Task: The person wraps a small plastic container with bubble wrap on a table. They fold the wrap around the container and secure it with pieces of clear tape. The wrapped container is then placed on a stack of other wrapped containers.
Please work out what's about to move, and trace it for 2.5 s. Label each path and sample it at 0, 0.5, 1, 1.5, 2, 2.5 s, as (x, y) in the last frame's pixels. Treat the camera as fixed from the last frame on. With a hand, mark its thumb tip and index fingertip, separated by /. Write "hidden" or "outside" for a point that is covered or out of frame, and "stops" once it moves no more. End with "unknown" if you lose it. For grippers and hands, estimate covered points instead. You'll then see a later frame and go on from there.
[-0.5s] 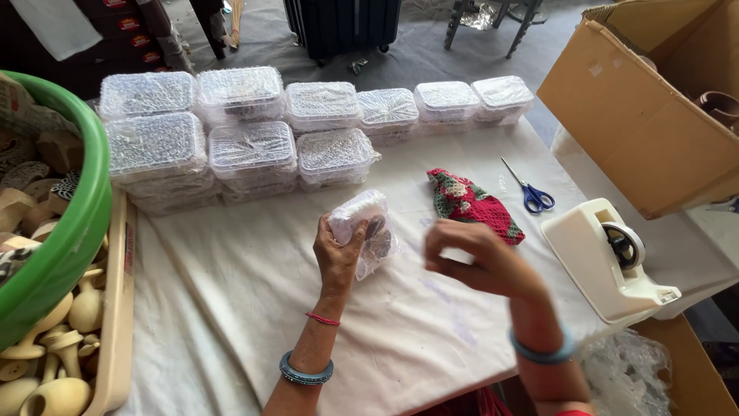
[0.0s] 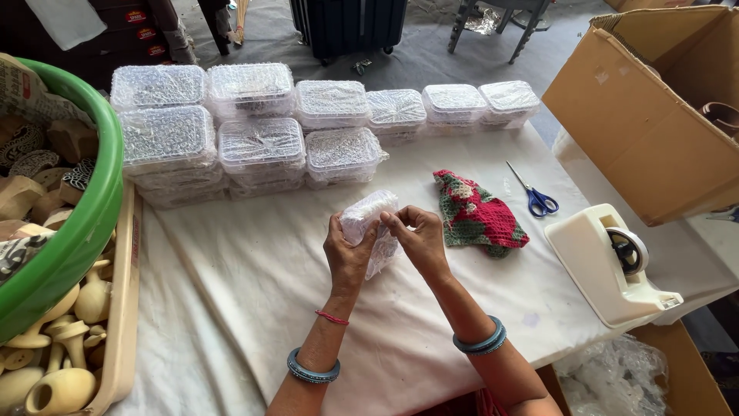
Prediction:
left hand: (377, 223)/(358, 213) (378, 224)/(358, 212) (372, 222)/(355, 211) (362, 219)/(350, 212) (355, 225)/(335, 191) (338, 217)/(325, 203)
right hand: (384, 216)/(388, 225) (385, 218)/(387, 230) (380, 222)/(396, 230) (400, 219)/(410, 212) (386, 237)/(394, 210) (406, 250)/(397, 228)

